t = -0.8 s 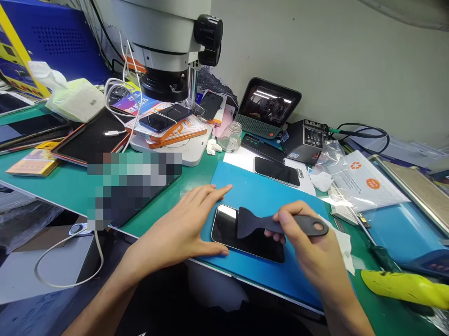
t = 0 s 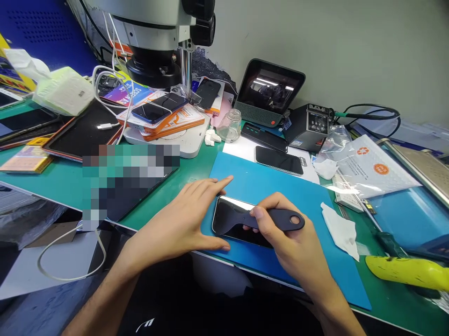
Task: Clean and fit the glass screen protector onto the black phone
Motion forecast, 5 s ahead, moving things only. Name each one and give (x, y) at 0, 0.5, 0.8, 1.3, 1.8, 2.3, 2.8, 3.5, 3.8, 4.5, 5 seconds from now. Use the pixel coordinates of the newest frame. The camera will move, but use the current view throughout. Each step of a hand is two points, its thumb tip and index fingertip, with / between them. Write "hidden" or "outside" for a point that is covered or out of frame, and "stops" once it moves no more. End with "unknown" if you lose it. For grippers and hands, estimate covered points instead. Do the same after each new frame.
black smartphone: (244, 223) (242, 223) (253, 227) (258, 234) (266, 250) (269, 252) (264, 249) (263, 251) (264, 251) (264, 248) (262, 248)
black plastic scraper: (255, 218) (255, 220) (325, 226) (329, 239) (290, 254) (293, 257) (293, 251) (289, 239) (289, 241) (295, 249) (307, 247)
glass screen protector: (244, 223) (242, 223) (253, 227) (258, 234) (266, 250) (269, 252) (264, 249) (263, 251) (264, 251) (264, 248) (262, 248)
left hand: (225, 244)/(235, 177) (223, 237)/(232, 178) (224, 231)/(233, 182) (253, 255)/(245, 213) (255, 273)/(272, 237) (260, 274)/(269, 237) (237, 261)/(271, 236) (236, 264)/(269, 238) (237, 265)/(268, 236) (242, 265)/(272, 236) (235, 260)/(275, 237)
right hand: (252, 204)/(253, 220) (255, 208)/(255, 222) (340, 213)/(326, 223) (322, 230)/(332, 230) (294, 244)/(292, 234) (291, 245)/(290, 235) (295, 248)/(290, 236) (289, 243)/(281, 230) (289, 243)/(282, 230) (300, 245)/(290, 235) (311, 241)/(307, 232)

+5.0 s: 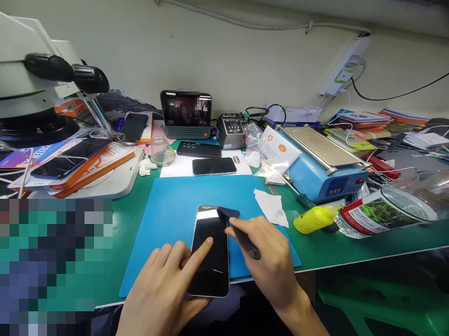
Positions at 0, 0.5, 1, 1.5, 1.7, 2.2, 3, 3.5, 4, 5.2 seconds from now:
black smartphone: (210, 251) (193, 248) (196, 250) (195, 248) (197, 247) (189, 229) (193, 226) (192, 226) (194, 227) hidden
black plastic scraper: (239, 232) (256, 208) (254, 200) stops
glass screen protector: (210, 251) (193, 248) (196, 250) (195, 248) (197, 247) (189, 229) (193, 226) (192, 226) (194, 227) hidden
left hand: (193, 276)/(211, 237) (164, 267)/(182, 237) (172, 276)/(195, 248) (201, 289)/(180, 233) (195, 275)/(184, 236) (154, 256)/(175, 211) (156, 252)/(170, 223) (156, 253)/(171, 228) (155, 253)/(174, 228) unknown
right hand: (232, 227)/(228, 221) (267, 217)/(251, 198) (233, 224)/(217, 210) (231, 220)/(219, 203) (232, 220)/(219, 209) (229, 218)/(220, 209) (226, 218)/(219, 205) stops

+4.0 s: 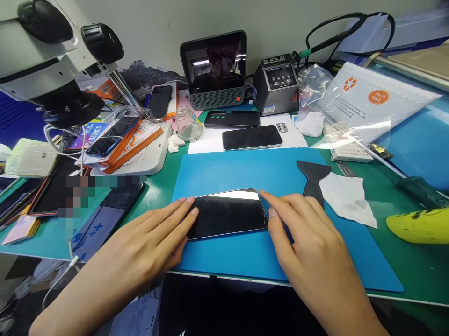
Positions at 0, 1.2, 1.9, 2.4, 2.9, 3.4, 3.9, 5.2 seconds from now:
black smartphone: (226, 214) hidden (222, 199) (229, 204) (234, 213) (239, 214) (246, 217) (228, 226)

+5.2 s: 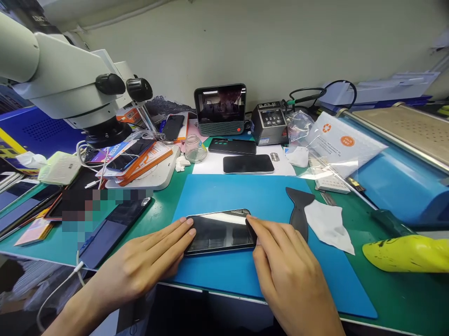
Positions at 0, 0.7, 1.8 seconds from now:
black smartphone: (219, 233) (221, 243) (221, 243)
glass screen protector: (219, 230) (218, 214) (202, 230)
left hand: (177, 249)/(198, 233) (182, 202)/(193, 208) (160, 229)/(163, 204)
right hand: (260, 238)/(246, 216) (258, 232)/(254, 206) (229, 234)/(241, 188)

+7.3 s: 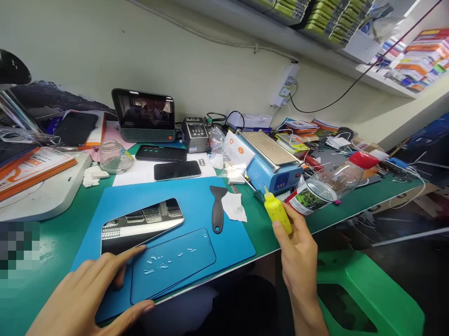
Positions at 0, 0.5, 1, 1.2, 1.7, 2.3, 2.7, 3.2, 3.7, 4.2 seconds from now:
yellow squeeze bottle: (277, 213) (270, 205) (271, 201) stops
small razor blade: hidden hidden hidden hidden hidden (194, 231) (177, 247) (182, 252) (177, 246) (175, 241)
right hand: (274, 217)/(278, 202) (266, 211)/(276, 198) (227, 198)/(227, 198) (224, 192)/(232, 182) (228, 191)/(235, 181) (199, 233)/(193, 232) (192, 247)/(181, 246) (198, 252)/(186, 248) (192, 246)/(183, 242) (188, 243)/(179, 239)

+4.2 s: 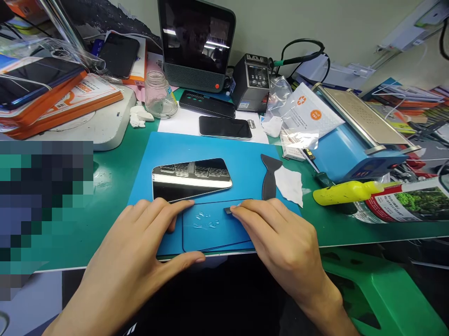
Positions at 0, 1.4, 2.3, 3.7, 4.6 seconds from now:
small razor blade: (229, 210) (225, 203) (233, 234) (255, 242) (257, 235)
left hand: (202, 251)/(192, 205) (203, 250)/(192, 206) (203, 252)/(191, 206) (195, 252)/(188, 209) (192, 252)/(186, 206)
right hand: (245, 216)/(235, 209) (241, 203)/(231, 201) (254, 242)/(234, 233) (276, 244)/(259, 236) (276, 240)/(262, 233)

